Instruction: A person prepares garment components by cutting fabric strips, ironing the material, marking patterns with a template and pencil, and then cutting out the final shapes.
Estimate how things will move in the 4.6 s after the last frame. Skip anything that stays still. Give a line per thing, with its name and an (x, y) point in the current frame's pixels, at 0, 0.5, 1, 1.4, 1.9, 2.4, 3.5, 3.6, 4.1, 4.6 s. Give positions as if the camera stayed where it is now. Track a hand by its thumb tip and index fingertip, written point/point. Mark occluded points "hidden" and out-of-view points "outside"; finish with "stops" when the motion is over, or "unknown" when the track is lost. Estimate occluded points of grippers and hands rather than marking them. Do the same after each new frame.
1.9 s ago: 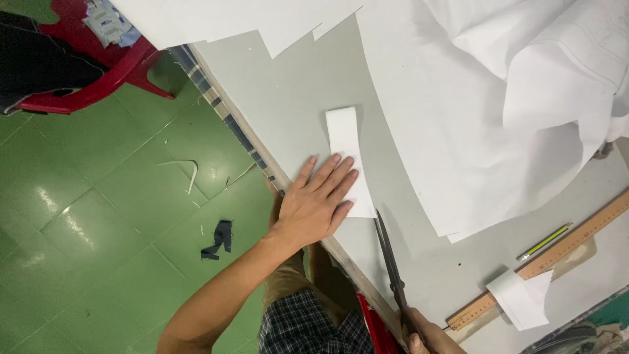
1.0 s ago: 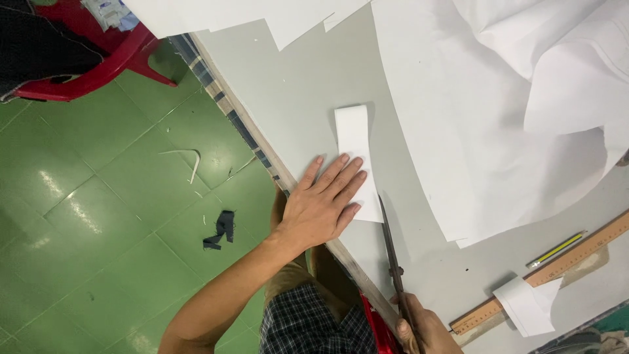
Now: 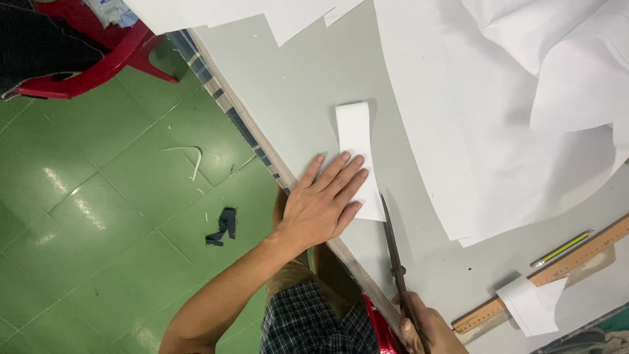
large dark tailor's scissors: (398, 270) (397, 270) (398, 269) (398, 269) (399, 271) (393, 254) (390, 252) (391, 254) (388, 246) (389, 251)
left hand: (363, 201)/(368, 169) (362, 201)/(368, 169) (363, 200)/(368, 169) (363, 200)/(368, 169) (363, 200)/(368, 168) (361, 199)/(366, 166) (360, 198)/(366, 165) (360, 199)/(365, 164) (359, 198)/(363, 163) (361, 201)/(359, 160)
right hand: (402, 317)/(388, 305) (399, 317)/(387, 303) (399, 315)/(391, 307) (396, 314)/(393, 306) (401, 320)/(392, 308) (393, 301)/(384, 285) (386, 297)/(383, 295) (388, 299)/(379, 298) (384, 289)/(382, 288) (389, 296)/(376, 291)

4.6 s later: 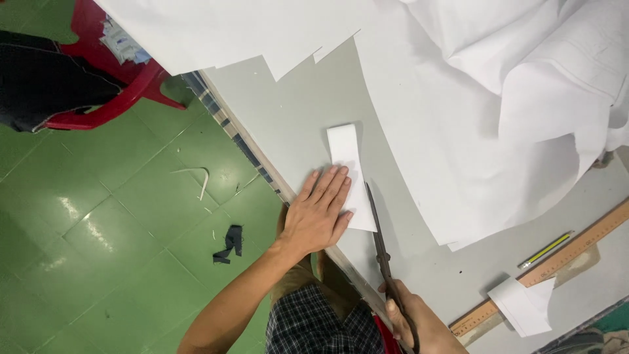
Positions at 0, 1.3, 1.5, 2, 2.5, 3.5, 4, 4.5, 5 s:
large dark tailor's scissors: (382, 258) (377, 243) (377, 243) (374, 237) (446, 269) (436, 290) (440, 319) outside (414, 264)
white fabric collar strip: (352, 177) (348, 177) (348, 176) (347, 177) (352, 189) (467, 253) outside stops
white fabric collar strip with pencil line: (523, 305) (523, 305) (523, 305) (523, 305) (523, 305) (523, 305) (523, 305) (546, 343) (373, 249)
left hand: (354, 213)/(350, 176) (348, 207)/(346, 172) (348, 207)/(346, 173) (348, 208)/(346, 174) (330, 188)/(303, 148) (540, 288)/(542, 285) (582, 274)/(582, 265) (515, 349)/(505, 328) (367, 226)/(387, 221)
right hand: (383, 299)/(373, 296) (370, 282)/(372, 283) (373, 283)/(370, 282) (369, 276)/(368, 281) (418, 301)/(426, 298) (410, 285)/(408, 299) (409, 306)/(408, 309) outside (353, 297)/(381, 286)

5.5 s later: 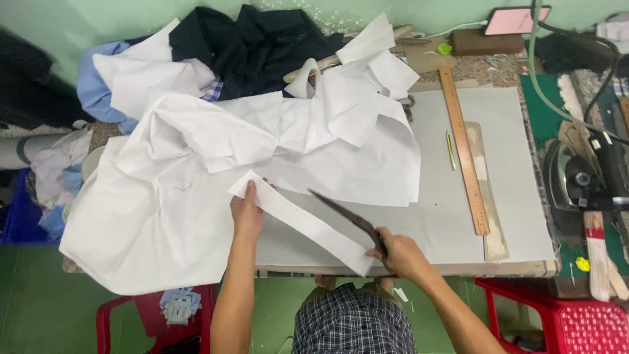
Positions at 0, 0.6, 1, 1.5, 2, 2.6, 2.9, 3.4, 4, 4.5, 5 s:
large dark tailor's scissors: (368, 228) (462, 191) (464, 199) (463, 265) (451, 265) (421, 261) (418, 261) (420, 261) (422, 261) (399, 252) (400, 251)
white fabric collar strip with pencil line: (303, 222) (305, 216) (305, 216) (322, 225) (321, 224) (320, 225) (319, 225) (319, 225) (315, 222) (312, 221) (310, 219)
left hand: (254, 180)/(257, 176) (470, 281)/(470, 257) (455, 249)/(452, 233) (405, 267)/(380, 253) (368, 251)/(350, 238) (365, 251)/(348, 237) stops
right hand: (369, 255)/(377, 238) (457, 225)/(460, 218) (476, 231)/(472, 226) (490, 291)/(479, 276) (481, 281)/(472, 283) (442, 282)/(436, 275) (435, 282)/(426, 267) (439, 281)/(434, 279) (441, 282)/(441, 284) (415, 273)/(421, 276) (415, 272)/(419, 275)

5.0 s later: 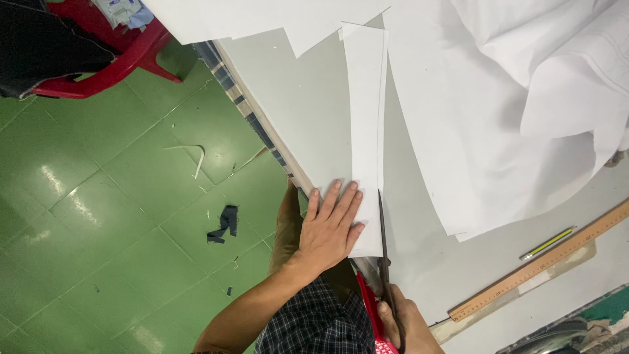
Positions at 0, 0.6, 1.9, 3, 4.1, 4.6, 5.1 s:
large dark tailor's scissors: (384, 262) (384, 240) (381, 210) (377, 189) (376, 163) (376, 157) (379, 144)
white fabric collar strip with pencil line: (368, 140) (370, 143) (367, 130) (365, 125) (367, 114) (364, 113) (361, 118)
left hand: (364, 224)/(361, 192) (367, 157)/(363, 115) (361, 145)/(363, 107) (374, 97)/(382, 50) (370, 91)/(380, 48) stops
right hand: (377, 301)/(369, 292) (375, 278)/(367, 281) (370, 247)/(371, 258) (367, 224)/(361, 240) (362, 191)/(358, 211) (358, 185)/(357, 208) (358, 172)/(360, 190)

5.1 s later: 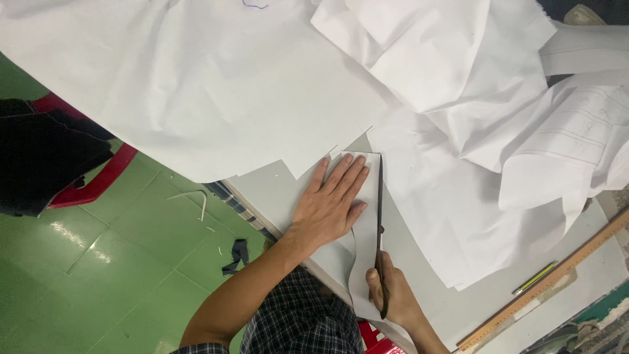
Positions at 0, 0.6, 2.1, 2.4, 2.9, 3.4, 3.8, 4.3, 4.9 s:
large dark tailor's scissors: (380, 230) (456, 274) (502, 316) (501, 306) stops
white fabric collar strip with pencil line: (366, 236) (372, 255) (365, 252) (387, 294) (422, 340) (386, 293) (376, 275) stops
left hand: (367, 204)/(369, 166) (371, 209)/(372, 171) (379, 263)/(364, 219) (391, 322)/(394, 321) (394, 307)/(399, 310) (359, 248)/(379, 255) (352, 303)/(376, 275) (354, 316)/(377, 286) (355, 316)/(381, 291)
right hand: (368, 269)/(371, 274) (421, 296)/(425, 288) (467, 328)/(493, 312) (390, 353)/(446, 327) outside (356, 332)/(388, 328) (375, 330)/(402, 326) (374, 318)/(390, 312) (363, 317)/(385, 306)

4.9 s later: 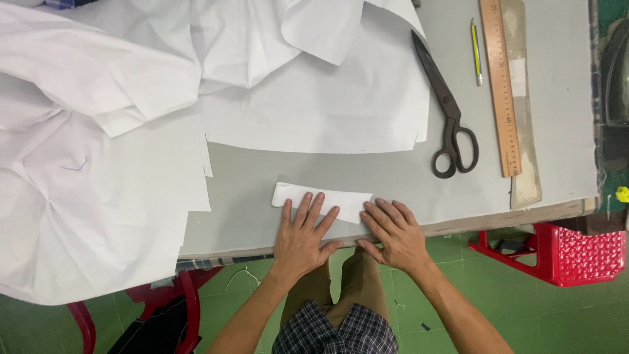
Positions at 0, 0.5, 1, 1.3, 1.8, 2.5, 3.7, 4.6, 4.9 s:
large dark tailor's scissors: (451, 108) (451, 108) (451, 108) (451, 108) (451, 108) (451, 108) (451, 108) (468, 184) (473, 187)
left hand: (345, 244)/(339, 208) (346, 238)/(340, 205) (340, 221)/(316, 199) (341, 205)/(315, 190) (343, 206)/(318, 190) stops
right hand: (358, 239)/(359, 214) (362, 246)/(365, 212) (401, 204)/(388, 182) (387, 219)/(361, 195) (388, 217)/(361, 199) (386, 217)/(362, 199) (425, 171)/(420, 155) (520, 209)/(499, 196) (516, 203)/(507, 202)

